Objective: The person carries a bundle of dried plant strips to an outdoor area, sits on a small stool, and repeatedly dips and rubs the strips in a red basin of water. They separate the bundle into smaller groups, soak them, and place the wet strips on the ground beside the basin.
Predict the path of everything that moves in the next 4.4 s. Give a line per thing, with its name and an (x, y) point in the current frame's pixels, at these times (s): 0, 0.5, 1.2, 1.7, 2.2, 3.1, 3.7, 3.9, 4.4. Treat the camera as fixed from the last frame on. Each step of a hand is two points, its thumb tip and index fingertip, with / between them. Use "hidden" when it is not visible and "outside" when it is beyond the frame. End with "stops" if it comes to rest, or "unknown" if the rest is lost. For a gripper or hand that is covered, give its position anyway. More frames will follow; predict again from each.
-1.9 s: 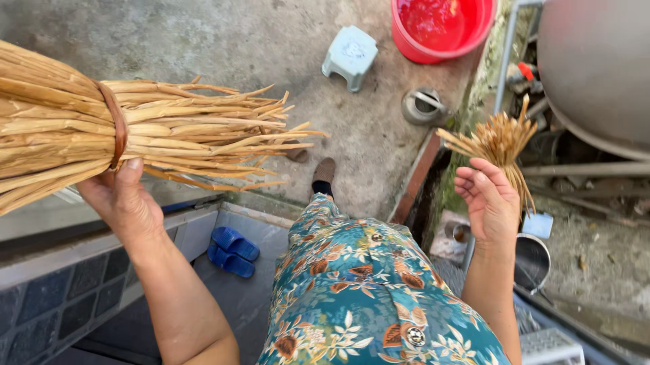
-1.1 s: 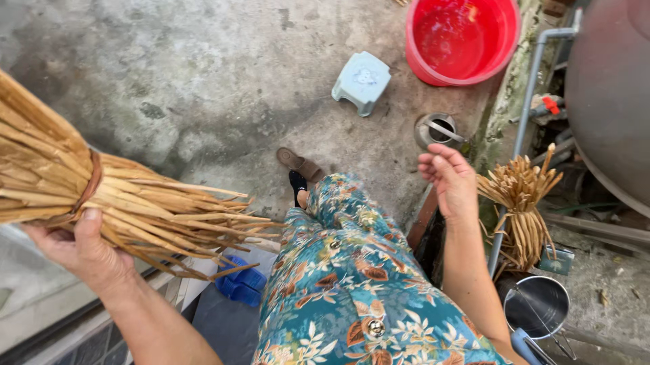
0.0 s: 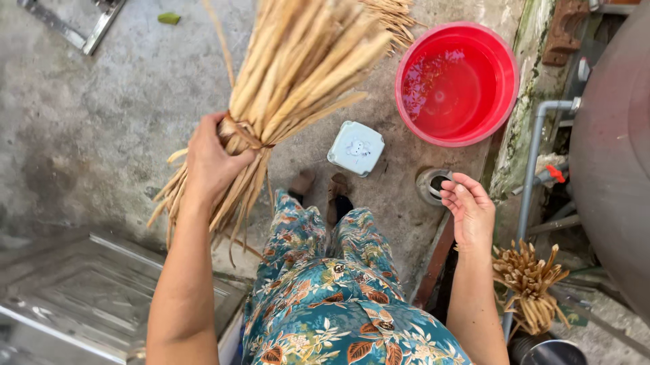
large bundle of dried plant strips: (249, 127) (323, 34) (344, 40) stops
small light blue plastic stool: (356, 148) (356, 148) (356, 148) (356, 148) (356, 148) (356, 166) (313, 141) (321, 133) (329, 132)
brown binding strip: (247, 136) (328, 32) (351, 42) (351, 42) (351, 42) (351, 42) (351, 42) (351, 42) hidden
left hand: (252, 150)/(224, 116) (328, 17)/outside (321, 108)/(327, 99) (351, 115)/(361, 104) (380, 103)/(389, 99) (402, 122)/(404, 122) (406, 119)/(411, 121) (413, 106)/(421, 108) (445, 61)/(454, 61)
right hand: (458, 186)/(456, 176) (432, 178)/(434, 170) (393, 177)/(395, 171) (404, 173)/(405, 165) (403, 154)/(404, 151) (358, 161)/(381, 171) (312, 135)/(327, 126) (309, 130)/(319, 120) (383, 110)/(387, 109)

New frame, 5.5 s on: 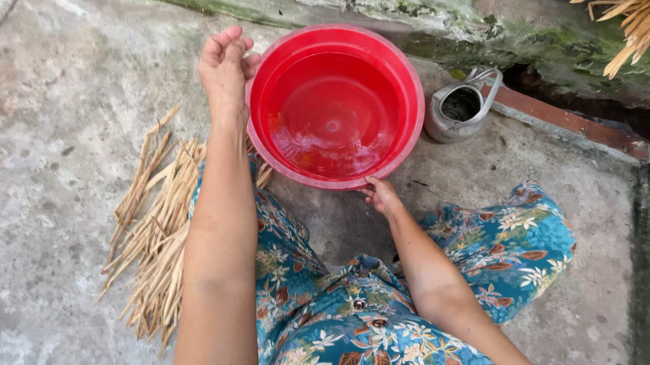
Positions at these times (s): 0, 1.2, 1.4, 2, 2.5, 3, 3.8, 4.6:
large bundle of dried plant strips: (178, 248) (178, 248) (178, 248) (178, 248) (194, 206) (206, 203) (199, 103) (256, 120)
red plastic basin: (335, 107) (343, 132) (345, 124) stops
brown binding strip: hidden hidden hidden hidden hidden hidden (195, 103) (250, 114)
left hand: (239, 33)/(239, 22) (238, 165)/(246, 164) (234, 155)/(236, 160) (204, 210)/(206, 199) (220, 209)/(185, 194) (223, 210)/(192, 193) (213, 115)/(175, 72) (290, 185)/(225, 127)
right hand: (358, 162)/(354, 165) (391, 173)/(421, 161) (405, 155)/(420, 139) (495, 169)/(496, 165) (524, 188)/(520, 189) (514, 212)/(517, 217) (318, 139)/(310, 130) (298, 134)/(302, 124)

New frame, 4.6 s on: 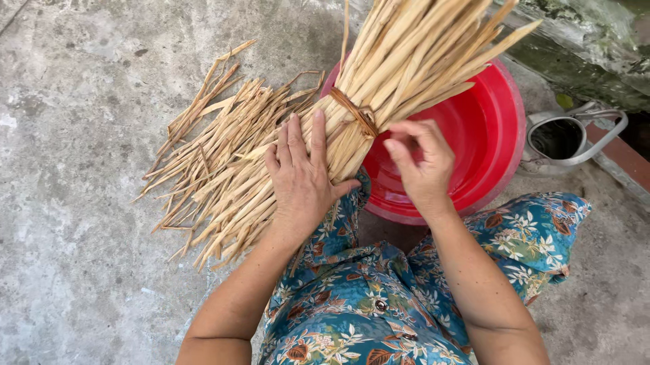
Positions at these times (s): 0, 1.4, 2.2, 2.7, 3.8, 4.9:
large bundle of dried plant strips: (350, 114) (333, 116) (348, 117) (348, 115) (353, 118) (343, 130)
brown binding strip: (354, 112) (344, 112) (352, 109) (345, 107) (352, 112) (315, 65)
left hand: (357, 189)/(316, 112) (338, 192)/(301, 109) (326, 179)/(308, 97) (321, 177)/(301, 98) (325, 179)/(308, 102) (328, 172)/(308, 95)
right hand: (387, 140)/(396, 130) (348, 132)/(357, 113) (363, 141)/(371, 130) (365, 153)/(369, 149) (362, 151)/(376, 129) (399, 168)/(396, 165)

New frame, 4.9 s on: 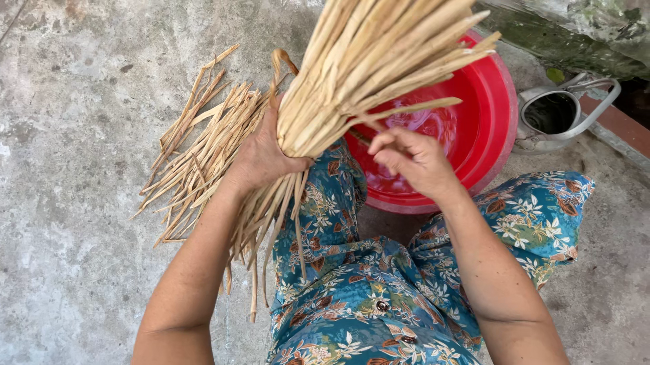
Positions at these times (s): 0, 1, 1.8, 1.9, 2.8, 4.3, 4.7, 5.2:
large bundle of dried plant strips: (305, 122) (201, 114) (228, 151) (238, 127) stops
brown binding strip: (285, 61) (202, 89) (532, 108) (583, 111) hidden hidden hidden hidden
small bunch of dried plant strips: hidden hidden hidden hidden (198, 92) (375, 126) (388, 93) (442, 102)
left hand: (310, 167)/(283, 92) (248, 149)/(208, 91) (259, 166)/(225, 137) (260, 143)/(233, 122) (219, 86)/(218, 72) (348, 123)/(340, 111) (398, 118)/(396, 137) (424, 140)/(414, 145)
right hand: (380, 157)/(378, 155) (270, 109)/(270, 102) unknown

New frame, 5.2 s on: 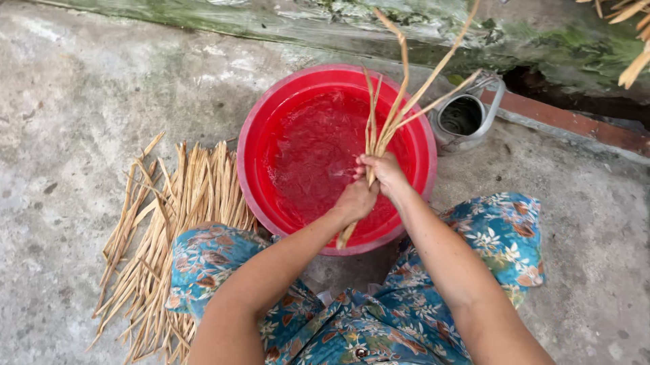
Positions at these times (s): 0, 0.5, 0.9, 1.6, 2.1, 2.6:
small bunch of dried plant strips: (386, 137) (384, 177) (367, 151) (396, 189) (354, 138) (383, 180)
left hand: (382, 176)/(374, 182) (347, 206)/(341, 189) (357, 183)/(346, 187) (377, 224)/(367, 232) (345, 175)/(342, 200) (348, 218)/(343, 220)
right hand: (354, 145)/(353, 147) (476, 114)/(452, 118) (346, 146)/(343, 144) (435, 122)/(420, 126) (336, 142)/(328, 140) (435, 126)/(407, 127)

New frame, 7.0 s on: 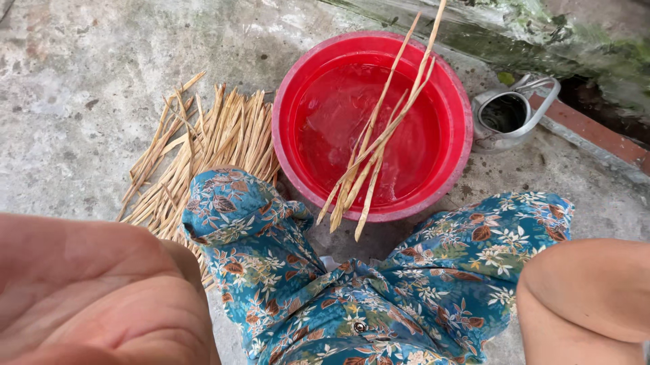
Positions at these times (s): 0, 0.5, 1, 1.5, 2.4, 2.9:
small bunch of dried plant strips: (381, 137) (381, 137) (381, 137) (381, 140) (361, 136) (373, 125)

